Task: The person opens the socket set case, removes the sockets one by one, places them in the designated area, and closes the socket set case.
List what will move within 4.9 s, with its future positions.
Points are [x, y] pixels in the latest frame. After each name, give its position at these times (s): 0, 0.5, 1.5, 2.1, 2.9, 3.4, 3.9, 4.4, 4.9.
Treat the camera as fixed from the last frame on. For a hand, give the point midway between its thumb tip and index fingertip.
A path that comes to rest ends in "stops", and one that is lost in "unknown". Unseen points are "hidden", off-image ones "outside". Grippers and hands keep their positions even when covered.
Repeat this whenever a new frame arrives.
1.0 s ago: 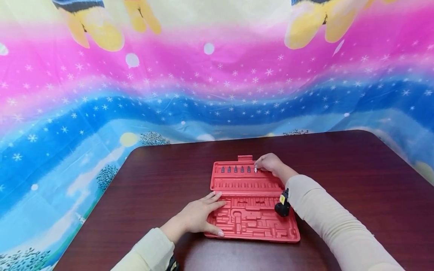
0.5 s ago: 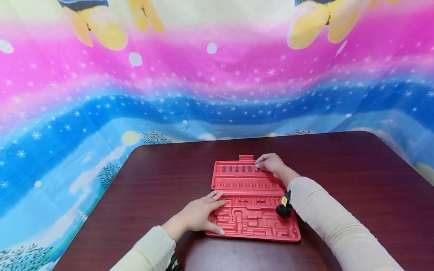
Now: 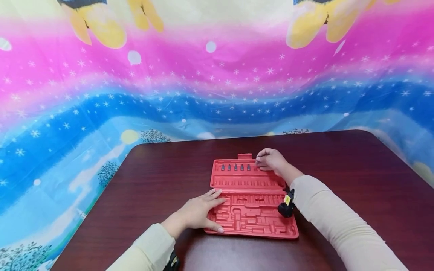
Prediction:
small metal bit socket: [257, 163] [263, 163] [295, 169] [315, 178] [323, 186] stops
right hand: [259, 158] [266, 157] [298, 164] [319, 173] [325, 183] [322, 184] [323, 184] [325, 183] [323, 178]

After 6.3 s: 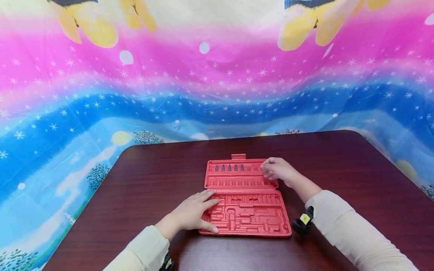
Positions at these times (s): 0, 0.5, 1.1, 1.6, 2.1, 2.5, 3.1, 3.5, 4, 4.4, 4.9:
small metal bit socket: [242, 167] [242, 167] [242, 167] [242, 167] [243, 168] [243, 168] [243, 167] [244, 165] [247, 165] [254, 166] [270, 167]
right hand: [265, 167] [253, 163] [246, 160] [243, 162] [243, 161] [242, 163] [244, 165] [245, 161] [248, 163] [256, 162] [272, 164]

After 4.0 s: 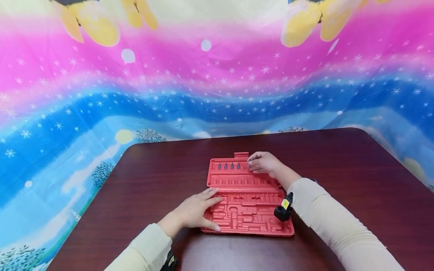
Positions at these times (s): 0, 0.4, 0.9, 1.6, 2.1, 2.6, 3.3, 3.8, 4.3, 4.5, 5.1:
small metal bit socket: [250, 163] [256, 165] [273, 166] [297, 170] [315, 173] [326, 179] [325, 183] stops
right hand: [251, 162] [258, 161] [275, 163] [300, 166] [318, 170] [329, 176] [328, 180] [326, 182] [326, 182] [326, 182] [328, 173]

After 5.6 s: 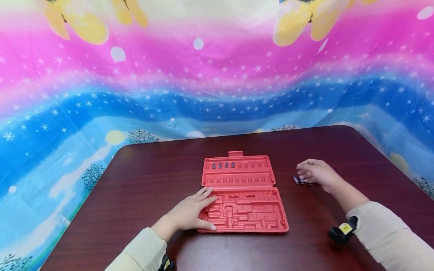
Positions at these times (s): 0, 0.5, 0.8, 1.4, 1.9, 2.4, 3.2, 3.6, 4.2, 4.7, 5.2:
small metal bit socket: [233, 165] [233, 165] [233, 165] [233, 165] [233, 165] [233, 165] [233, 165] [233, 165] [233, 164] [235, 162] [242, 164]
right hand: [301, 167] [274, 165] [266, 164] [251, 160] [239, 158] [234, 158] [232, 158] [233, 160] [234, 161] [237, 156] [245, 159]

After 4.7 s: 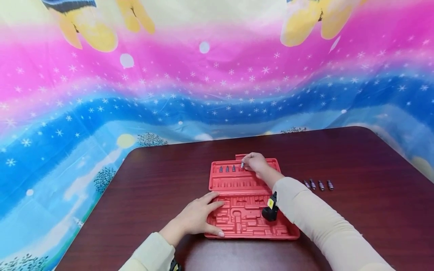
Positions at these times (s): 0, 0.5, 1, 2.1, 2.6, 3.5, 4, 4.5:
small metal bit socket: [242, 166] [249, 168] [261, 170] [311, 178] [334, 178] [341, 185] [340, 185] hidden
right hand: [245, 160] [253, 163] [264, 165] [316, 174] [338, 173] [343, 180] [341, 181] unknown

